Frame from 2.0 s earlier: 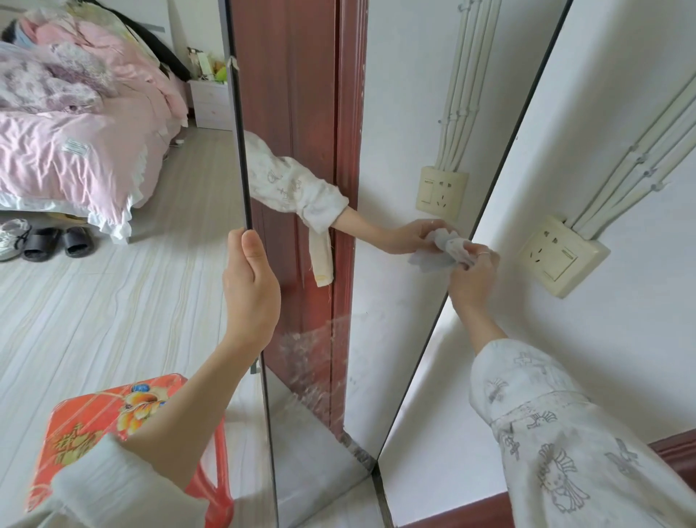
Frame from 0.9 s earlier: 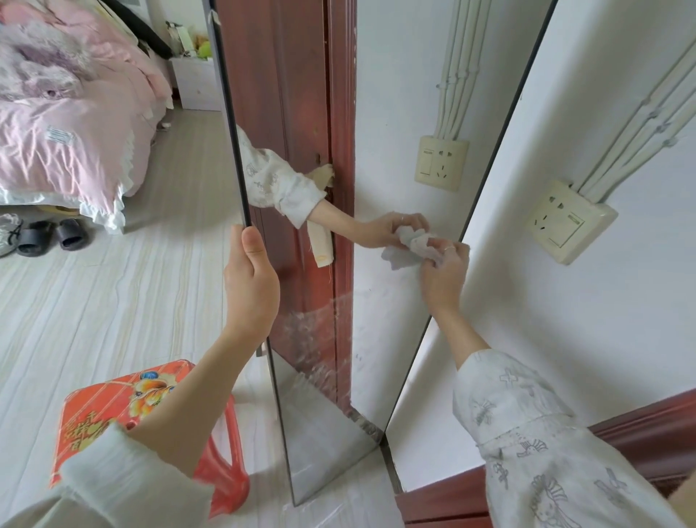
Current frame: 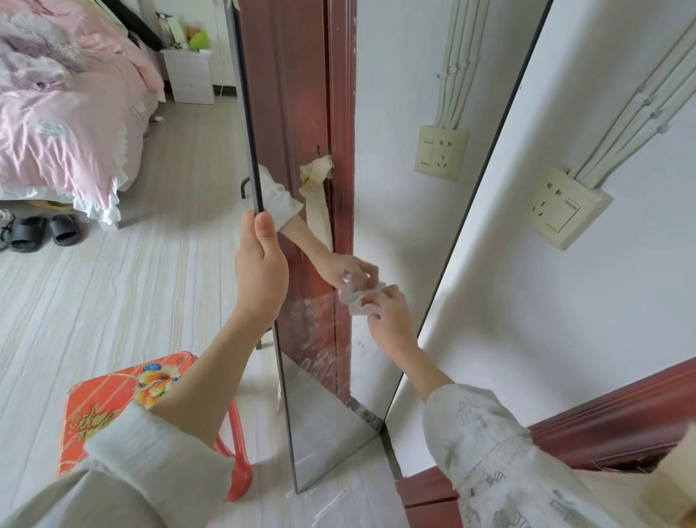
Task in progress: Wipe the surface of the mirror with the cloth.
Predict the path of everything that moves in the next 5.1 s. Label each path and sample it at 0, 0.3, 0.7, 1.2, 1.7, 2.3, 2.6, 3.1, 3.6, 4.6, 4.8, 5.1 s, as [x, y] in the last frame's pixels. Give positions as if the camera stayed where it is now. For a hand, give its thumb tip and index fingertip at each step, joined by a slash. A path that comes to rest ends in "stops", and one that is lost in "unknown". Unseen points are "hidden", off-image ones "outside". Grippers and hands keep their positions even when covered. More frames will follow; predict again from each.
white cloth: [367, 302] [390, 258] [332, 336] [316, 296] [316, 275] [297, 346] [282, 340] [336, 308] [320, 354] [313, 347] [353, 299] [334, 316]
left hand: [258, 211]/[279, 229] [260, 210]/[274, 237] [262, 210]/[276, 238] [260, 209]/[275, 238] [262, 209]/[274, 243] [266, 234]/[278, 260] [267, 261]/[277, 281] [276, 291]/[267, 314] [271, 290]/[269, 309] [275, 297]/[278, 318] [275, 296]/[271, 317] [276, 311]/[273, 331]
right hand: [376, 308]/[364, 302] [401, 273]/[392, 256] [348, 333]/[334, 319] [324, 299]/[314, 288] [328, 279]/[315, 259] [315, 344]/[308, 338] [292, 341]/[281, 333] [350, 318]/[339, 304] [336, 354]/[325, 344] [328, 343]/[312, 334] [370, 310]/[358, 295] [341, 322]/[334, 314]

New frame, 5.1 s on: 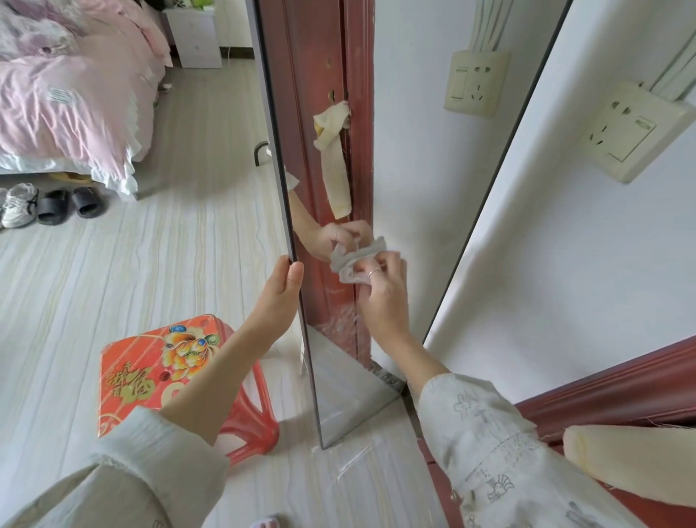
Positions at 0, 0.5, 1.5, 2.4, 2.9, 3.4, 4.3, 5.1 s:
white cloth: [358, 270] [333, 267] [360, 306] [380, 320] [385, 288] [446, 221] [455, 224] [471, 216]
left hand: [297, 261]/[295, 282] [298, 264]/[297, 286] [294, 265]/[300, 282] [298, 267]/[304, 288] [295, 266]/[303, 285] [296, 267]/[304, 286] [297, 266]/[308, 264] [294, 266]/[306, 281]
right hand: [365, 276]/[358, 268] [347, 272]/[338, 257] [363, 308]/[355, 302] [394, 319]/[380, 313] [393, 291]/[383, 283] [454, 240]/[450, 221] [458, 235]/[466, 219] [479, 236]/[475, 218]

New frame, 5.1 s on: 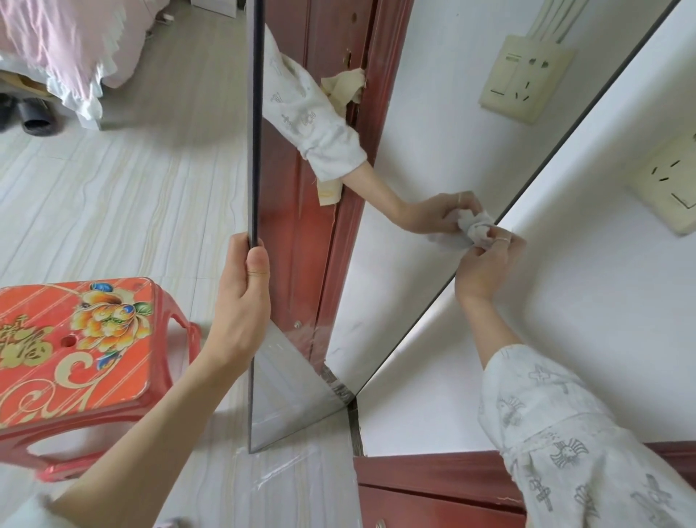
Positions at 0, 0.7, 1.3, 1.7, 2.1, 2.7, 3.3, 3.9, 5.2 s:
white cloth: [481, 233] [417, 300] [420, 297] [370, 376] [352, 401] [388, 369] [421, 312] [452, 272] [371, 220]
left hand: [255, 242]/[266, 265] [255, 241]/[268, 268] [257, 243]/[271, 264] [252, 272]/[261, 258] [328, 363]/[329, 350] [344, 329]/[358, 280] [413, 324]/[397, 280] [301, 211]/[342, 222] [255, 37]/[259, 92]
right hand: [485, 258]/[484, 237] [420, 318]/[416, 303] [421, 315]/[423, 296] [371, 363]/[371, 354] [370, 382]/[356, 379] [390, 372]/[382, 360] [416, 306]/[410, 299] [445, 254]/[463, 275] [392, 229]/[393, 208]

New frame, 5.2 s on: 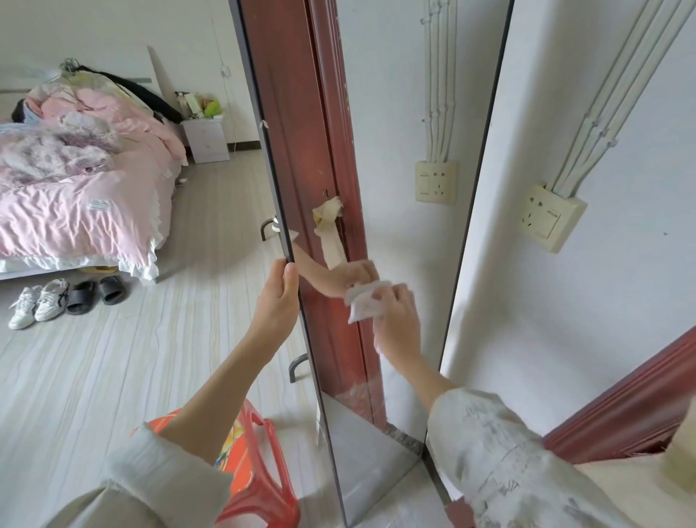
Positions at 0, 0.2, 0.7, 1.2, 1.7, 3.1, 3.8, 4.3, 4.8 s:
white cloth: [368, 306] [356, 340] [315, 335] [400, 275] [363, 365] [416, 303] [443, 273] [412, 311] [375, 378]
left hand: [289, 262]/[297, 283] [291, 263]/[300, 281] [282, 263]/[316, 274] [302, 290]/[310, 304] [303, 306]/[308, 317] [299, 311]/[306, 338] [430, 286]/[434, 276] [321, 314]/[331, 325] [310, 351]/[319, 369]
right hand: [381, 307]/[377, 295] [366, 340]/[359, 326] [328, 331]/[315, 324] [416, 288]/[408, 270] [375, 361]/[365, 351] [419, 307]/[418, 296] [453, 287]/[449, 266] [413, 313]/[409, 301] [372, 377]/[367, 363]

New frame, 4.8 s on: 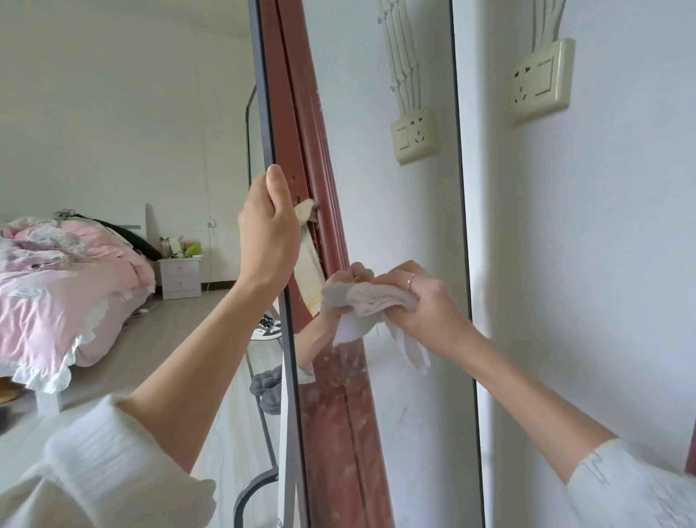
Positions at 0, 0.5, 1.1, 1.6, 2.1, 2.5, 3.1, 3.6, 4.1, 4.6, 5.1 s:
white cloth: [383, 305] [359, 234] [349, 277] [315, 368] [386, 294] [349, 265] [383, 363] [367, 389] [413, 298] [413, 436] [419, 322]
left hand: [271, 167]/[286, 203] [274, 245]/[283, 275] [269, 248]/[290, 265] [285, 251]/[312, 255] [283, 261]/[294, 289] [281, 260]/[301, 285] [284, 262]/[300, 280] [285, 262]/[296, 280] [343, 278]/[350, 295] [287, 269]/[303, 294] [281, 268]/[301, 292]
right hand: [377, 300]/[366, 281] [361, 233]/[349, 213] [359, 271]/[343, 253] [325, 361]/[300, 343] [383, 283]/[365, 267] [350, 260]/[326, 235] [381, 350]/[353, 338] [374, 373]/[356, 365] [426, 294]/[408, 280] [419, 424]/[392, 419] [428, 328]/[414, 315]

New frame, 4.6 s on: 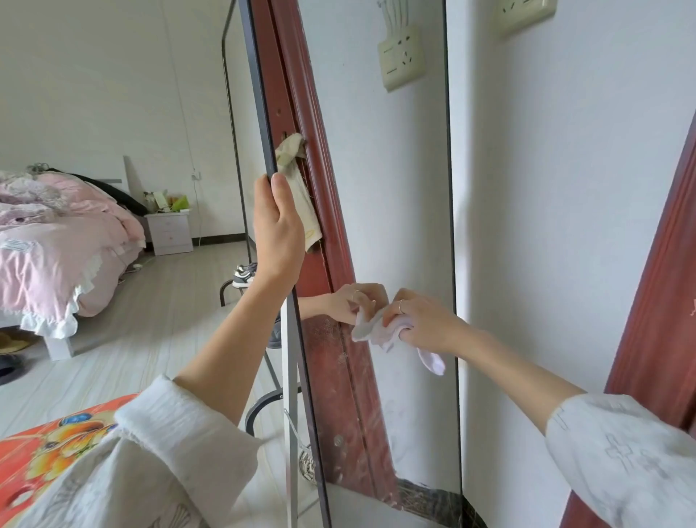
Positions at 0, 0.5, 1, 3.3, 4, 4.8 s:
white cloth: [398, 333] [404, 238] [431, 289] [448, 334] [435, 294] [417, 297]
left hand: [279, 177]/[295, 199] [274, 175]/[293, 196] [280, 182]/[294, 182] [283, 230]/[267, 204] [283, 248]/[300, 268] [283, 248]/[292, 264]
right hand: [403, 324]/[380, 321] [412, 242]/[400, 233] [437, 288]/[426, 281] [453, 340]/[446, 330] [444, 303]/[430, 288] [424, 294]/[411, 283]

